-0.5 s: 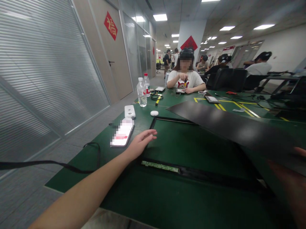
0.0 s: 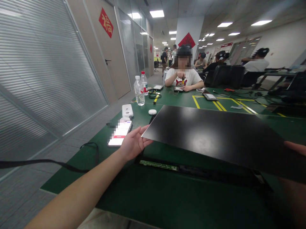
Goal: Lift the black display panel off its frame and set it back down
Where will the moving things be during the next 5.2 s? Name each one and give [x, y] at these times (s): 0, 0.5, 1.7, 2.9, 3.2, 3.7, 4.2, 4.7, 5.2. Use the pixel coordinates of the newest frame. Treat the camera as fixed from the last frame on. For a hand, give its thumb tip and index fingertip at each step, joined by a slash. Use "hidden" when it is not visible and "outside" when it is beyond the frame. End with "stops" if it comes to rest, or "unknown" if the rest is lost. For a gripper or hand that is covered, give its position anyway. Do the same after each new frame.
black display panel: [215, 132] [197, 132] [187, 135] [188, 139] stops
left hand: [142, 127]/[151, 125] [138, 126]/[143, 120] [145, 139]/[147, 128] [151, 138]/[150, 131] [153, 139]/[151, 132] [153, 140]/[151, 131] [154, 140]/[153, 127] [153, 140]/[152, 128] [153, 141]/[151, 130]

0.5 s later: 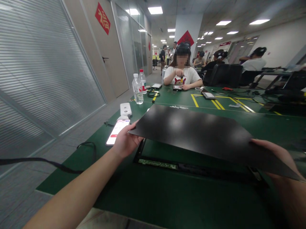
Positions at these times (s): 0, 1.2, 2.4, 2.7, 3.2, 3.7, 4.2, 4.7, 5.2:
black display panel: [196, 130] [186, 134] [187, 138] stops
left hand: [137, 125]/[141, 118] [144, 138]/[146, 127] [149, 137]/[149, 130] [152, 138]/[149, 131] [152, 139]/[150, 130] [152, 139]/[152, 126] [152, 139]/[151, 127] [152, 140]/[150, 129] [152, 141]/[150, 129]
right hand: [246, 142]/[244, 139] [242, 140]/[241, 138] [239, 140]/[238, 140] [240, 142]/[238, 141] [239, 144]/[238, 145] stops

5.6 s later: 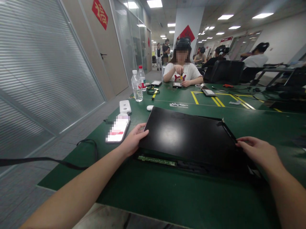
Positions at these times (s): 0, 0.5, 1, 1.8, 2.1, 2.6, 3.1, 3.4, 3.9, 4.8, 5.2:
left hand: [152, 132]/[150, 125] [148, 135]/[148, 126] [150, 139]/[147, 131] [150, 139]/[148, 132] [150, 139]/[148, 130] [150, 140]/[148, 131] [151, 142]/[148, 132] [151, 142]/[149, 132] [151, 142]/[149, 131] [146, 155]/[155, 149] [147, 154]/[155, 148]

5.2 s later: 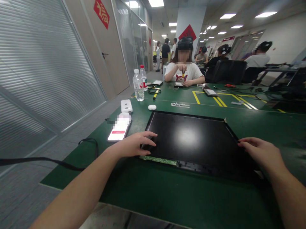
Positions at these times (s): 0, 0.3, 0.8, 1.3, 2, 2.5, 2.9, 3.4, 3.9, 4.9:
left hand: [148, 153]/[156, 148] [150, 140]/[152, 132] [146, 132]/[151, 130] [145, 133]/[151, 130] [145, 133]/[148, 131] [146, 128]/[147, 122] [147, 128]/[146, 121] [150, 129]/[150, 123] [151, 132]/[153, 123] [154, 133]/[153, 124]

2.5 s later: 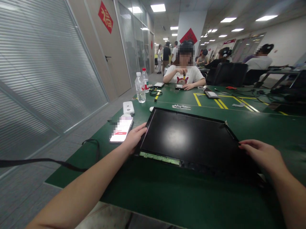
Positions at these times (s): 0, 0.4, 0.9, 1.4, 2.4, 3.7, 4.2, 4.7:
black display panel: [193, 137] [193, 137] [193, 137] [192, 137] [192, 138] [204, 129] [228, 128] [279, 132]
left hand: [147, 130]/[149, 123] [149, 129]/[148, 123] [152, 131]/[152, 125] [152, 134]/[155, 125] [155, 135]/[155, 125] [152, 131]/[153, 120] [155, 134]/[157, 130] [156, 142]/[156, 134]
right hand: [242, 145]/[240, 146] [242, 145]/[241, 146] [242, 145]/[240, 146] [242, 146]/[240, 146] [241, 145]/[239, 146] [266, 138]/[258, 139] [284, 146]/[284, 139] outside

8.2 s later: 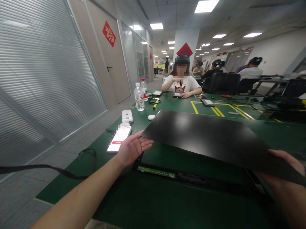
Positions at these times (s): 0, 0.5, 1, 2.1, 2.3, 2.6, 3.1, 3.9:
black display panel: [208, 137] [199, 138] [187, 139] [184, 140] [185, 141] [186, 143] stops
left hand: [140, 133]/[150, 132] [138, 132]/[145, 126] [135, 133]/[143, 123] [143, 140]/[147, 127] [144, 141]/[148, 128] [145, 142]/[149, 129] [146, 143]/[151, 131] [148, 141]/[151, 131]
right hand: [267, 153]/[267, 146] [255, 152]/[254, 146] [241, 152]/[232, 146] [241, 146]/[241, 146] [242, 147]/[241, 146] [244, 148]/[242, 147] [242, 148]/[241, 148] [239, 148]/[239, 149]

